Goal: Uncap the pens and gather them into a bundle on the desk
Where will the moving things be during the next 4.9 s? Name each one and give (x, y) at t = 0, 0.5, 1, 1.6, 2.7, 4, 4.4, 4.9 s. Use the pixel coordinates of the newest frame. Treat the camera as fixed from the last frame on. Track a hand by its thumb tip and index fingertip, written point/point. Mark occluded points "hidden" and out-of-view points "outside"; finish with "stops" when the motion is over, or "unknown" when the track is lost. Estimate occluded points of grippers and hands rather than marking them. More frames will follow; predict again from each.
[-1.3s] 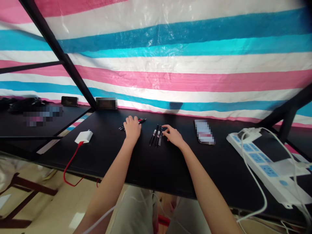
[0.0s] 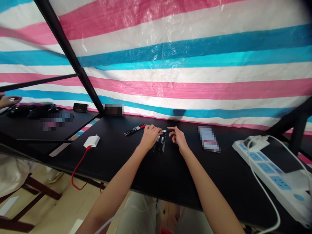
red-grip pen: (136, 129) (136, 129) (136, 129) hidden (150, 124) (153, 137) (156, 139) (156, 140)
black pen with white label: (159, 133) (152, 133) (157, 141) stops
thin pen refill: hidden (178, 140) (166, 143) (167, 144) (167, 144) hidden hidden hidden
thin pen refill: hidden hidden hidden hidden hidden (174, 145) (168, 143) hidden
left hand: (162, 133)/(162, 132) (153, 134)/(149, 137) (159, 135)/(155, 138) (150, 129)/(150, 129) (149, 126)/(148, 124) (156, 134)/(151, 137) (158, 135)/(154, 138) (158, 137)/(154, 139)
right hand: (176, 126)/(168, 128) (179, 127)/(177, 133) (167, 138)/(166, 133) (170, 135)/(166, 133) (168, 132)/(164, 132) (173, 134)/(172, 134) (170, 137)/(167, 135) (168, 138)/(167, 135)

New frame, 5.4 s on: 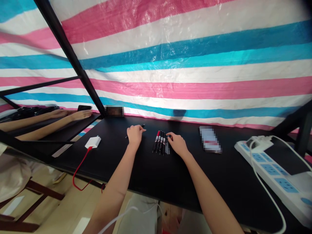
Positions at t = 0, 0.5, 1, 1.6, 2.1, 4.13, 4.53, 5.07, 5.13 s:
black pen with white label: (135, 131) (136, 131) (142, 125) (163, 130) (145, 127) (148, 138) (145, 139) (147, 129) (146, 129)
left hand: (145, 128)/(142, 131) (139, 129)/(141, 120) (142, 126)/(142, 123) (163, 133)/(164, 130) (151, 128)/(147, 130) (149, 129)/(150, 130) (151, 130)/(150, 132) (151, 133)/(148, 134) (149, 132)/(148, 133)
right hand: (169, 138)/(167, 136) (170, 138)/(167, 137) (169, 136)/(167, 135) (174, 129)/(170, 126) (182, 128)/(179, 129) unknown

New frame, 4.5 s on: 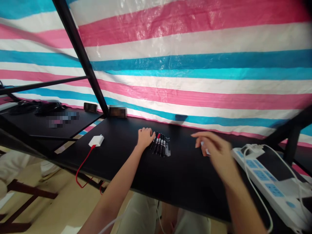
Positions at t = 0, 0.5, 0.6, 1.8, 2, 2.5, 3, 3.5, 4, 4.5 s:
black pen with white label: (153, 140) (152, 136) (150, 135) (160, 133) (162, 135) (162, 136) (164, 136) (164, 136) (165, 135) (167, 136)
thin pen refill: hidden hidden hidden (179, 139) (185, 139) (184, 136) (183, 136) (183, 135) (184, 134) (181, 136)
left hand: (153, 132)/(151, 135) (152, 135)/(149, 136) (151, 135)/(149, 135) (162, 135)/(162, 134) (163, 136)/(163, 136) (163, 136)/(163, 136) (164, 137)/(164, 136) (164, 138)/(165, 137) (165, 137)/(165, 136) (167, 137)/(168, 136)
right hand: (201, 142)/(192, 141) (174, 144)/(175, 145) (173, 143)/(175, 145) (176, 136)/(174, 143) (180, 133)/(175, 134) (177, 133)/(173, 134) (174, 136)/(171, 135) (174, 135)/(172, 134) (175, 134)/(172, 134) (172, 136)/(171, 136)

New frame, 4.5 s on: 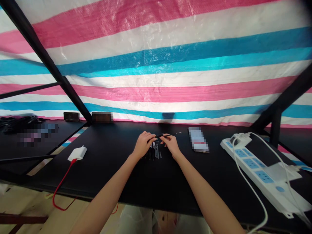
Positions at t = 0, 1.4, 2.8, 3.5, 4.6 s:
red-grip pen: (146, 145) (146, 145) (146, 145) (146, 142) (153, 140)
black pen with white label: (155, 137) (135, 126) (128, 141) stops
thin pen refill: (171, 135) (143, 109) hidden hidden hidden
thin pen refill: hidden hidden (165, 139) (167, 137) (173, 132)
left hand: (155, 138)/(157, 137) (138, 128)/(138, 128) (140, 134)/(138, 134) (147, 140)/(143, 141) (154, 140)/(153, 141)
right hand: (161, 137)/(160, 137) (159, 146)/(161, 145) (162, 143)/(165, 147) (159, 140)/(158, 140) (166, 132)/(164, 132)

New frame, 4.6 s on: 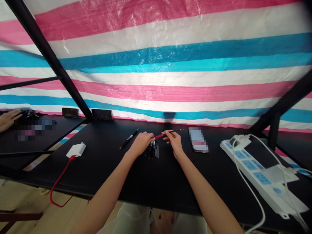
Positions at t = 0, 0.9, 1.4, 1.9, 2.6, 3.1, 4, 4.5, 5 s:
red-grip pen: (154, 138) (154, 137) (141, 129) (138, 137) (131, 139) stops
black pen with white label: (149, 145) (149, 145) (149, 145) (149, 145) (146, 142) (145, 140) (155, 137) stops
thin pen refill: (174, 131) (166, 133) (148, 116) hidden hidden hidden hidden hidden hidden
thin pen refill: hidden hidden hidden hidden hidden (164, 141) (174, 135) (175, 133) (175, 132)
left hand: (155, 139)/(154, 139) (155, 138)/(154, 139) (142, 129)/(141, 131) (141, 135)/(138, 137) (149, 138)/(146, 137) (145, 137)/(143, 138) (154, 138)/(153, 138) stops
right hand: (167, 132)/(165, 132) (161, 136)/(159, 133) (160, 140)/(161, 143) (159, 145)/(162, 144) (156, 146)/(160, 144) (166, 146)/(167, 144) (169, 131)/(164, 133) (170, 130)/(166, 135) (170, 130)/(166, 135)

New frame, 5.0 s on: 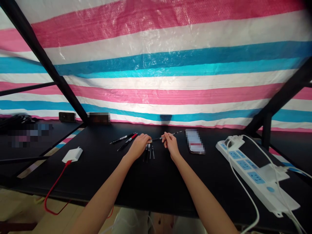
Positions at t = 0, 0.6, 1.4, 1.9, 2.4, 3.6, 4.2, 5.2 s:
black pen with white label: (151, 140) (149, 137) (122, 140) (119, 141) stops
black pen with white label: (146, 149) (146, 149) (146, 149) (144, 148) (136, 139) (149, 140) stops
thin pen refill: (171, 135) (162, 125) hidden hidden hidden hidden hidden hidden
thin pen refill: hidden hidden hidden (150, 150) (160, 144) (169, 134) stops
left hand: (151, 141)/(151, 142) (149, 137)/(149, 136) (131, 137)/(131, 136) (147, 143)/(144, 144) (139, 139)/(138, 138) (151, 142)/(152, 141) stops
right hand: (166, 132)/(163, 137) (159, 136)/(158, 134) (156, 142)/(158, 147) (152, 149)/(153, 148) (164, 146)/(165, 142) (165, 133)/(163, 134) (166, 133)/(163, 134) (163, 135)/(161, 135)

